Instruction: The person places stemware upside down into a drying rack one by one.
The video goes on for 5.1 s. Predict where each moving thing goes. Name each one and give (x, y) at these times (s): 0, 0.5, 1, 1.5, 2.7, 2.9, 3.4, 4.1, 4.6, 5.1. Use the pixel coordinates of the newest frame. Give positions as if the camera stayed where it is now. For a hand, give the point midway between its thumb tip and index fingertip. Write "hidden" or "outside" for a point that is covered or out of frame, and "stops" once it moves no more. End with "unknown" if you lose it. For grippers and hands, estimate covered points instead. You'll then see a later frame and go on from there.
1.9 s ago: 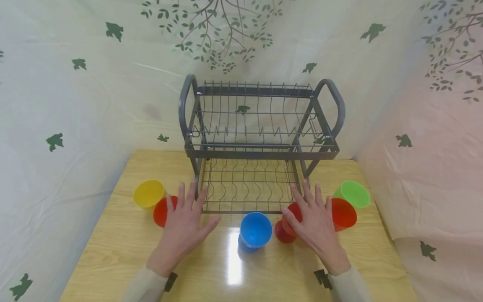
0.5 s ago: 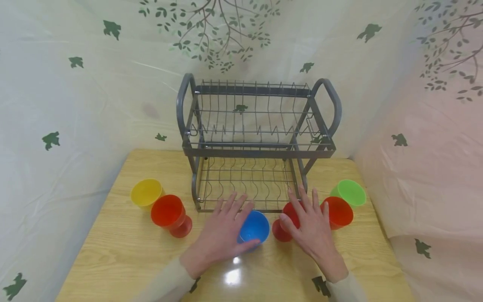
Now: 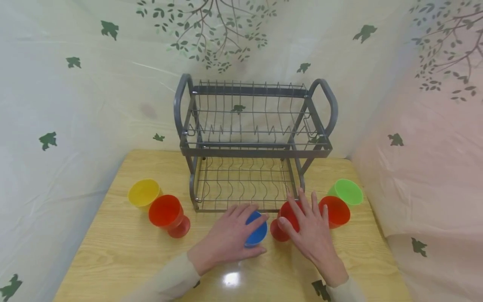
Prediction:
blue plastic wine glass: (252, 232) (252, 232) (247, 229) (240, 228) (223, 214) (222, 213) (222, 207) (231, 204) (238, 204) (240, 203)
left hand: (268, 232) (268, 233) (259, 228) (246, 221) (198, 200) (195, 199) (193, 194) (201, 193) (208, 193) (211, 193)

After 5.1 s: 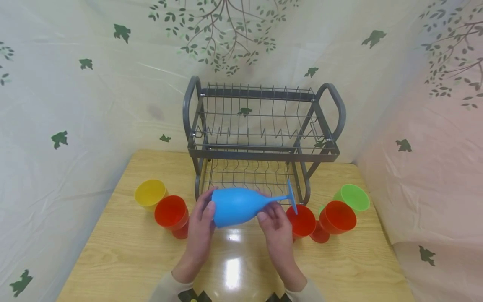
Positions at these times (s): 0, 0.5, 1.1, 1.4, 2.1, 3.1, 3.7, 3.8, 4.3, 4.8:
blue plastic wine glass: (246, 205) (248, 204) (250, 202) (254, 201) (274, 192) (304, 172) (327, 148) (331, 143) (342, 117) (341, 98)
left hand: (217, 194) (219, 194) (224, 196) (224, 197) (212, 183) (203, 164) stops
right hand: (261, 204) (259, 204) (262, 200) (266, 199) (283, 189) (314, 168) (340, 144) (344, 138) (354, 111) (353, 91)

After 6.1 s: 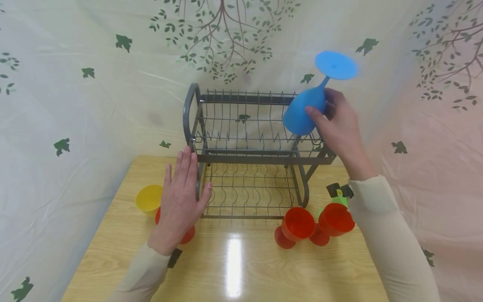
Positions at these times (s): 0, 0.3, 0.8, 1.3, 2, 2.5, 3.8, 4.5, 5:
right hand: (316, 97) (313, 99) (310, 101) (308, 101) (321, 99) (336, 111) (313, 179) (294, 198) (289, 203)

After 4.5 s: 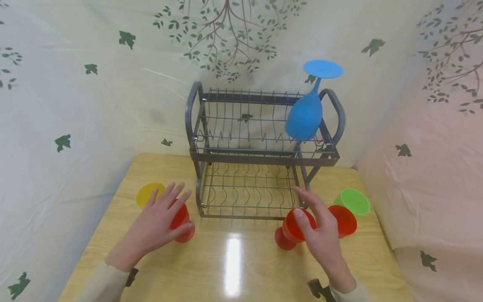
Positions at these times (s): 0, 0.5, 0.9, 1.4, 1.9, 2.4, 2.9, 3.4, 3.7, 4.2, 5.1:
red plastic wine glass: (179, 219) (179, 219) (179, 219) (177, 220) (181, 222) (190, 221) (198, 220) (213, 216) (220, 214) (226, 210) (234, 205)
left hand: (192, 208) (191, 217) (189, 219) (185, 220) (188, 221) (191, 219) (192, 212) (196, 206) (200, 204) (206, 202) (215, 202)
right hand: (296, 199) (291, 205) (290, 205) (290, 205) (288, 206) (284, 207) (280, 208) (277, 207) (277, 208) (279, 205) (271, 206)

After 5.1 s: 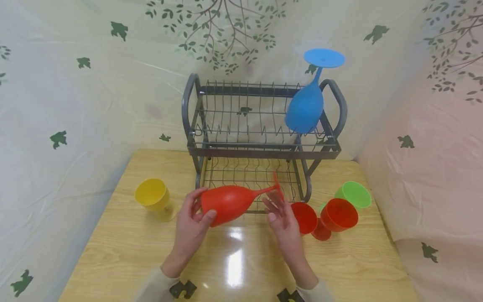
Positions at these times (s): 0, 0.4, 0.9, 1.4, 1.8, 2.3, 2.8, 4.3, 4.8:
red plastic wine glass: (233, 202) (238, 202) (244, 202) (247, 201) (250, 202) (253, 204) (264, 201) (290, 157) (300, 127)
left hand: (214, 198) (220, 199) (226, 201) (230, 203) (234, 204) (228, 205) (223, 213) (224, 221) (224, 221)
right hand: (272, 201) (264, 203) (259, 204) (260, 203) (261, 201) (265, 201) (276, 198) (302, 153) (313, 121)

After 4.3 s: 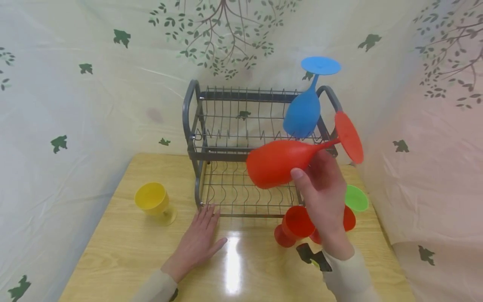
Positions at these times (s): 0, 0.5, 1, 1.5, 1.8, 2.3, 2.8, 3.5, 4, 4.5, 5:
red plastic wine glass: (288, 160) (298, 130) (298, 107) (289, 95) (285, 96) (273, 101) (268, 104) (265, 109) stops
right hand: (300, 156) (311, 124) (310, 99) (299, 86) (292, 86) (279, 92) (274, 96) (269, 101) (269, 100) (284, 105) (294, 119)

